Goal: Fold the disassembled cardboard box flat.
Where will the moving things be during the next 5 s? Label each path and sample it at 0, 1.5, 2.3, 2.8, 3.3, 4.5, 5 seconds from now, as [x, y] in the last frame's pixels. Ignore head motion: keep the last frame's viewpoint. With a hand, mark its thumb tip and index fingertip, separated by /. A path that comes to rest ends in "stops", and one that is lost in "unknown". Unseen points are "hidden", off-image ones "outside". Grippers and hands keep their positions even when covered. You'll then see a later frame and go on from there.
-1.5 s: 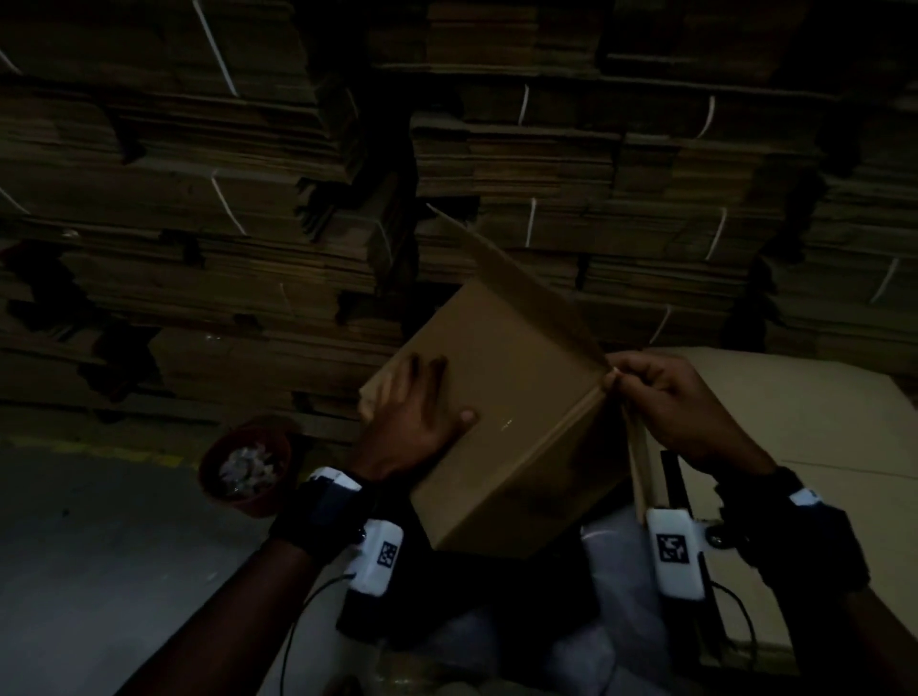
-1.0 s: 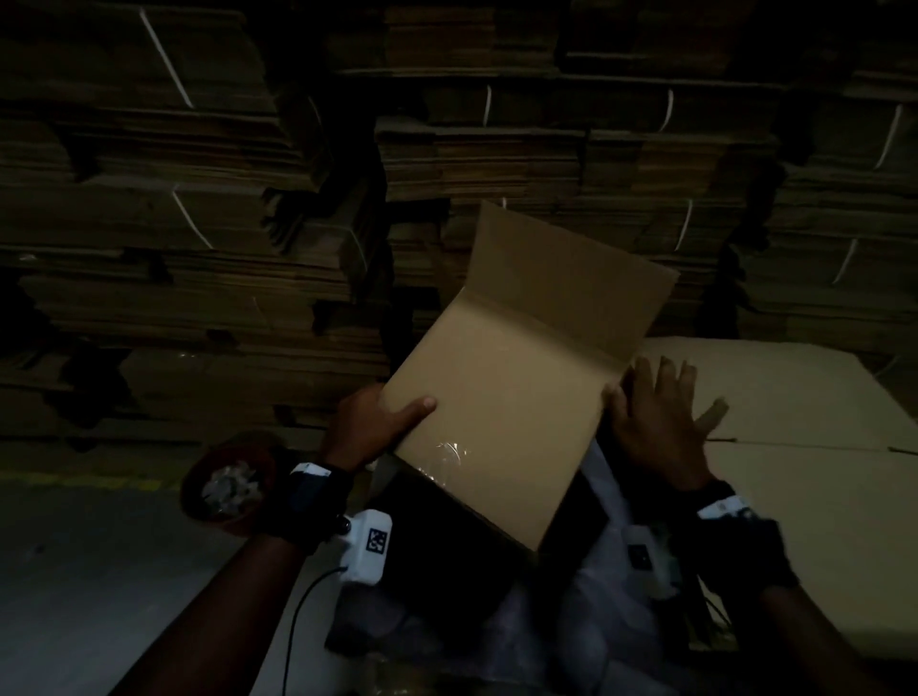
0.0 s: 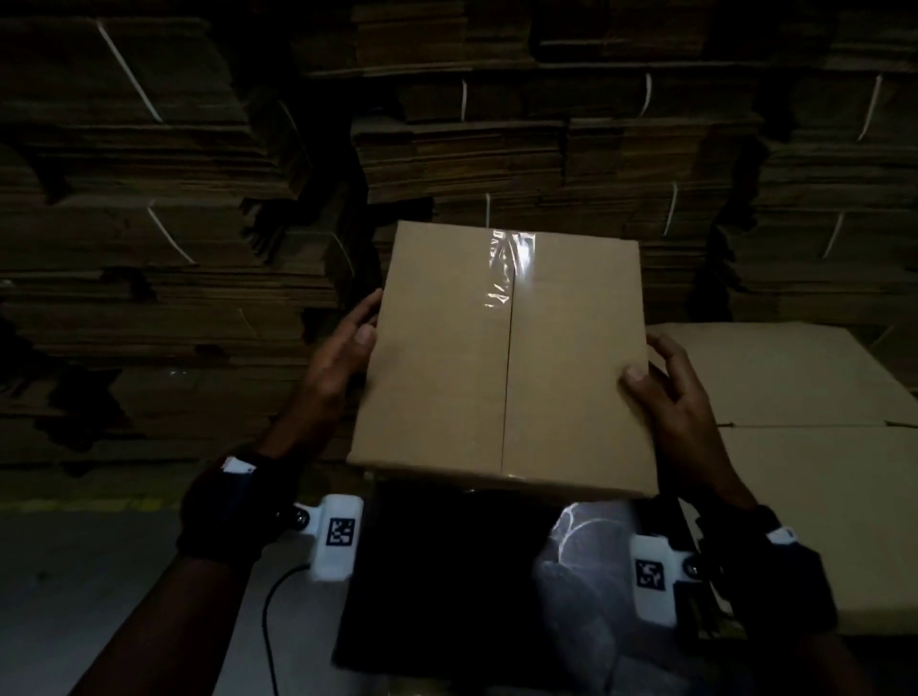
brown cardboard box with stapled seam: [506, 359] [482, 454] [486, 454] [485, 452] [484, 453] [482, 462] [486, 467]
strip of clear packing tape: [509, 309] [487, 409] [478, 358] [493, 362] [491, 368] [497, 321] [492, 302]
left hand: [372, 325]/[378, 294] [462, 484]/[466, 444] [479, 335]/[488, 365] [492, 381]/[470, 373] [489, 376]/[481, 357] [500, 323]/[495, 325] [481, 310]/[490, 302]
right hand: [625, 372]/[632, 335] [538, 399]/[574, 368] stops

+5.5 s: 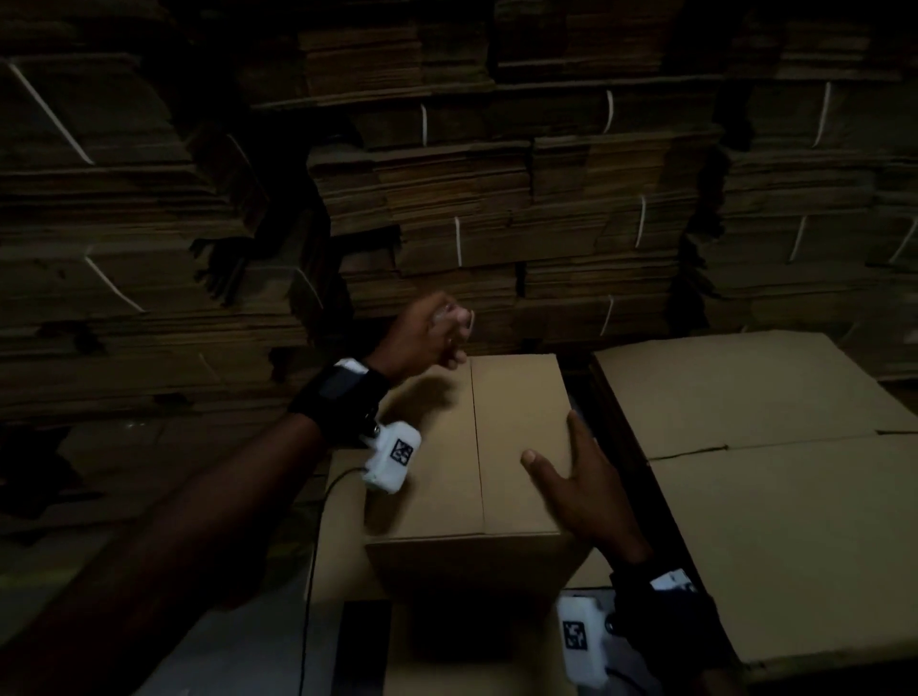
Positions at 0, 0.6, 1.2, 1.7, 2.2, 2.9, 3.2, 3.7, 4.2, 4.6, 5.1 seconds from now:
brown cardboard box with stapled seam: [479, 505] [505, 508] [505, 508] [505, 508] [505, 508] [505, 508] [505, 508] [497, 485] [465, 483] [464, 474] [456, 482]
strip of clear packing tape: [465, 324] [336, 530] outside [59, 548] [68, 518] hidden hidden hidden hidden hidden hidden
left hand: [465, 314]/[464, 324] [347, 523]/[356, 510] outside/[52, 689] [75, 547]/[69, 533] [62, 515]/[64, 498] [153, 617]/[160, 595] [326, 611]/[337, 578] [438, 544]/[422, 480] [409, 515]/[385, 476] [296, 512]/[293, 484] [408, 498]/[354, 451]
right hand: [526, 449]/[572, 406] [487, 481]/[516, 447] [138, 663]/[155, 625] [89, 530]/[105, 514] [91, 494]/[111, 483] [201, 600]/[232, 553] [417, 590]/[448, 543] [499, 546]/[536, 477] [550, 503]/[571, 441] [646, 481]/[655, 441] [555, 449]/[567, 393]

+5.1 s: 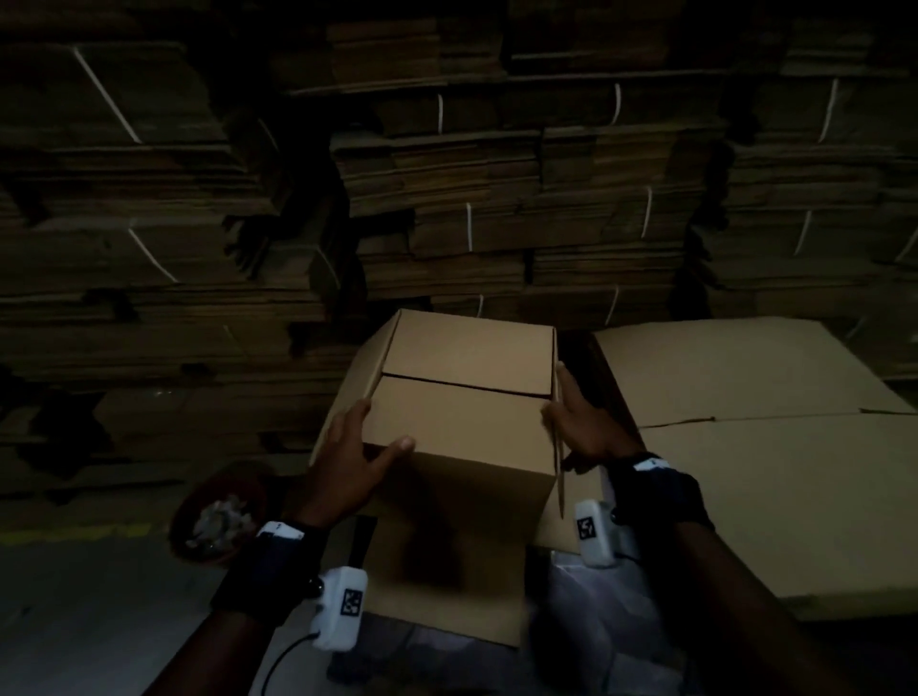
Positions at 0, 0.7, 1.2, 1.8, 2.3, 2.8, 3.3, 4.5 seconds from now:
brown cardboard box with stapled seam: [459, 452] [478, 433] [482, 445] [482, 435] [479, 432] [485, 441] [511, 441] [485, 426]
left hand: [413, 436]/[366, 399] [420, 371]/[414, 361] [468, 438]/[482, 423] [440, 356]/[456, 356] [397, 327]/[398, 329] [413, 477]/[387, 385] [459, 475]/[404, 401] [461, 413]/[410, 374]
right hand: [546, 402]/[559, 354] [526, 452]/[519, 447] [511, 474]/[479, 436] [477, 443]/[475, 436] [512, 392]/[509, 396] [583, 466]/[609, 412] [556, 482]/[601, 395] [538, 412]/[564, 434]

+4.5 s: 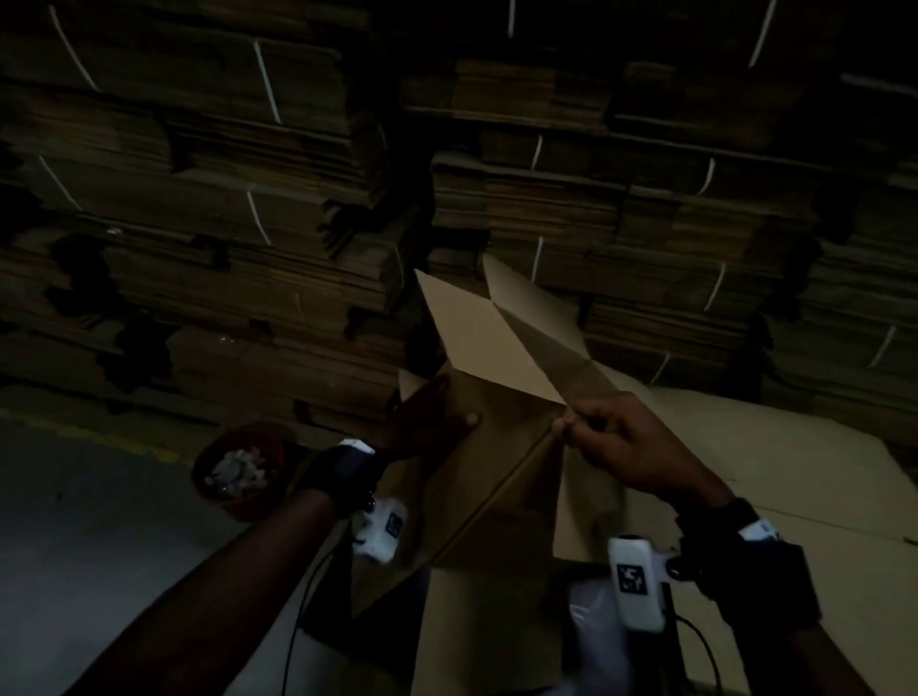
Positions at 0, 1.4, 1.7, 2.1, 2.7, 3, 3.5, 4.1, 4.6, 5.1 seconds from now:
brown cardboard box with stapled seam: [502, 445] [425, 524] [420, 529] [418, 512] [595, 495] [734, 549] [801, 557] [780, 558] [772, 556] [777, 532]
left hand: [485, 411]/[448, 368] [318, 473]/[313, 446] [314, 469]/[308, 448] [323, 453]/[309, 406] [485, 373]/[484, 303] [647, 381]/[654, 342] [766, 400]/[786, 385] [748, 414]/[736, 404] [737, 408]/[729, 400] [784, 477]/[786, 464]
right hand: [557, 423]/[576, 449] [517, 556]/[563, 542] [531, 552]/[572, 557] [528, 543]/[549, 511] [773, 616]/[827, 589] outside outside [883, 672]/outside [887, 676]/outside outside

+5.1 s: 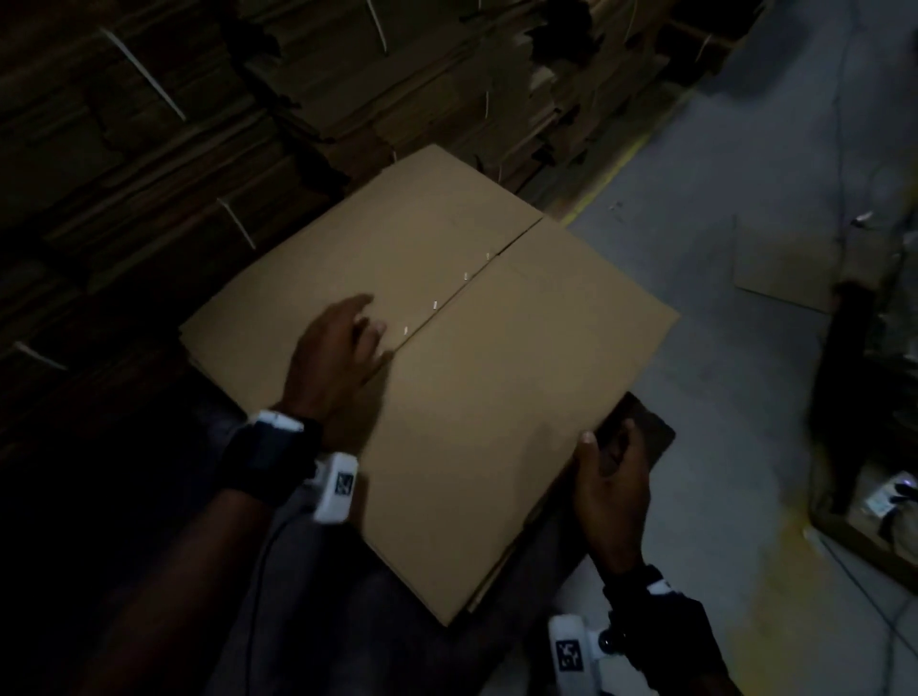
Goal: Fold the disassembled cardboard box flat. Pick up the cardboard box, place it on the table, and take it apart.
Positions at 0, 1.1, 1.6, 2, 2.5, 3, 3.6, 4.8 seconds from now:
small brown cardboard box: hidden [509, 291] [509, 291] [509, 291] [509, 291] [520, 275] [618, 227] [894, 549]
left hand: [378, 326]/[373, 302] [786, 309]/[768, 303] [707, 206]/[686, 216] [638, 183]/[618, 205] [534, 275]/[519, 286] [530, 272]/[503, 285] [660, 225]/[626, 243] outside
right hand: [591, 435]/[629, 416] [836, 290]/[819, 290] [728, 189]/[717, 189] [652, 173]/[639, 176] [561, 252]/[555, 243] [551, 252]/[547, 239] [671, 179]/[647, 164] outside/[860, 475]

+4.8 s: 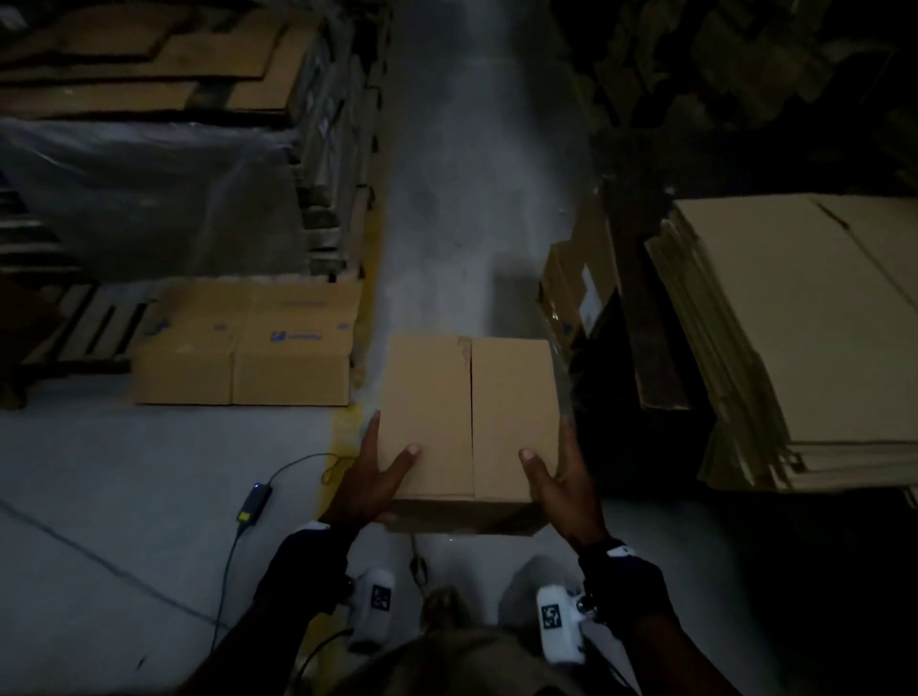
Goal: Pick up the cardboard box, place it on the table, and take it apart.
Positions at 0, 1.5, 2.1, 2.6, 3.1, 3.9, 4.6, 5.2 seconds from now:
small brown cardboard box: [469, 426] [632, 77] [738, 83] [747, 75] [751, 82] [742, 98] [739, 95] [739, 81]
left hand: [417, 441]/[380, 407] [588, 23]/[586, 6] [703, 30]/[718, 18] [715, 18]/[742, 12] outside/[692, 29] [722, 30]/[727, 30] [762, 18]/[770, 21] outside/[763, 22]
right hand: [522, 445]/[559, 411] [648, 72]/[693, 66] [711, 62]/[782, 63] [725, 34]/[792, 48] [765, 84]/[782, 102] [782, 73]/[822, 69] [715, 57]/[727, 67] [737, 36]/[755, 47]

